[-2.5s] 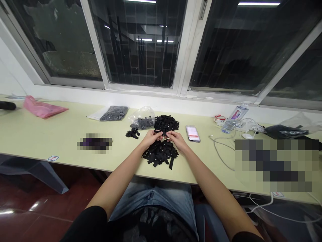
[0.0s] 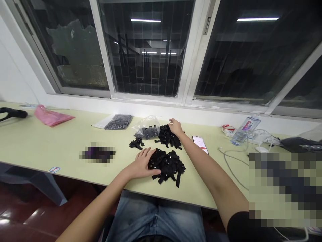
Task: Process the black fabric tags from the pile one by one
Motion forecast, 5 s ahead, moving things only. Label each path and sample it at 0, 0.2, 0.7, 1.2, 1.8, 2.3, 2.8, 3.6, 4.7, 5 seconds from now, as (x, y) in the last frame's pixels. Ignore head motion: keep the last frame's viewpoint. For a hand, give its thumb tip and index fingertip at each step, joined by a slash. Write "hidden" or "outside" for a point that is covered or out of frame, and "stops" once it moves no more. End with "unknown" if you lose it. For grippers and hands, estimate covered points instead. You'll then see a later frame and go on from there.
black fabric tag: hidden hidden (173, 155) (176, 149) (173, 147) (168, 147) stops
left hand: (158, 173)/(156, 150) (158, 183)/(156, 153) (164, 181)/(162, 150) (176, 150)/(177, 148) (174, 152)/(173, 153) (168, 148)/(169, 146) (169, 149)/(171, 149) (169, 150)/(168, 152) stops
right hand: (168, 124)/(168, 121) (172, 135)/(170, 135) (175, 158)/(173, 155) (178, 151)/(176, 149) (176, 146)/(173, 144) (170, 148)/(167, 146) (171, 149)/(170, 147) (171, 149)/(171, 150) (170, 151)/(173, 153) (171, 151)/(173, 153)

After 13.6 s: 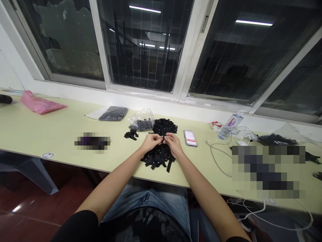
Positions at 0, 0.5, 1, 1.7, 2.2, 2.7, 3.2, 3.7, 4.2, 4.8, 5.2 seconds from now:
left hand: (164, 140)/(163, 141) (163, 139)/(163, 142) (162, 136)/(162, 138) (162, 135)/(161, 137) (160, 133)/(160, 135) (160, 134)/(160, 136) (160, 133)/(160, 136) (161, 134)/(161, 136) (158, 131)/(159, 132) (162, 138)/(163, 139) (162, 138)/(162, 140)
right hand: (165, 137)/(166, 135) (166, 137)/(167, 135) (163, 139)/(165, 138) (164, 139)/(164, 137) (165, 138)/(164, 137) (165, 138)/(165, 137) (164, 139)/(164, 138) (162, 141)/(163, 137) (161, 140)/(162, 140) (163, 139)/(164, 139) (163, 138)/(165, 139)

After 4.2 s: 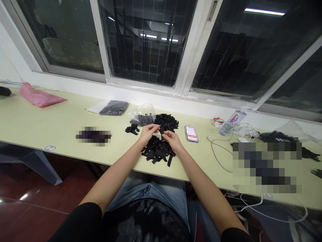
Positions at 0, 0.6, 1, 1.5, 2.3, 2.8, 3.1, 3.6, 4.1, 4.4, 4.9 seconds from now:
left hand: (159, 126)/(160, 127) (163, 133)/(164, 134) (163, 133)/(163, 135) (163, 134)/(164, 137) (164, 132)/(164, 135) (164, 132)/(163, 135) (164, 132)/(162, 136) (164, 131)/(164, 134) stops

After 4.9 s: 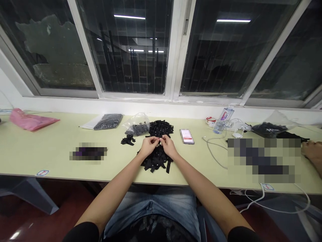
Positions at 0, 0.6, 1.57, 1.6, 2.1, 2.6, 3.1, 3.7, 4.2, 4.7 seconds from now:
left hand: (160, 140)/(161, 141) (159, 141)/(160, 143) (159, 140)/(159, 141) (159, 140)/(159, 141) (159, 141)/(161, 141) (162, 144)/(163, 145) (163, 140)/(162, 141) (165, 141)/(163, 147) stops
right hand: (161, 138)/(161, 140) (160, 140)/(161, 142) (160, 138)/(161, 140) (161, 138)/(161, 140) (162, 137)/(162, 139) (167, 134)/(167, 133) (167, 133)/(166, 135) stops

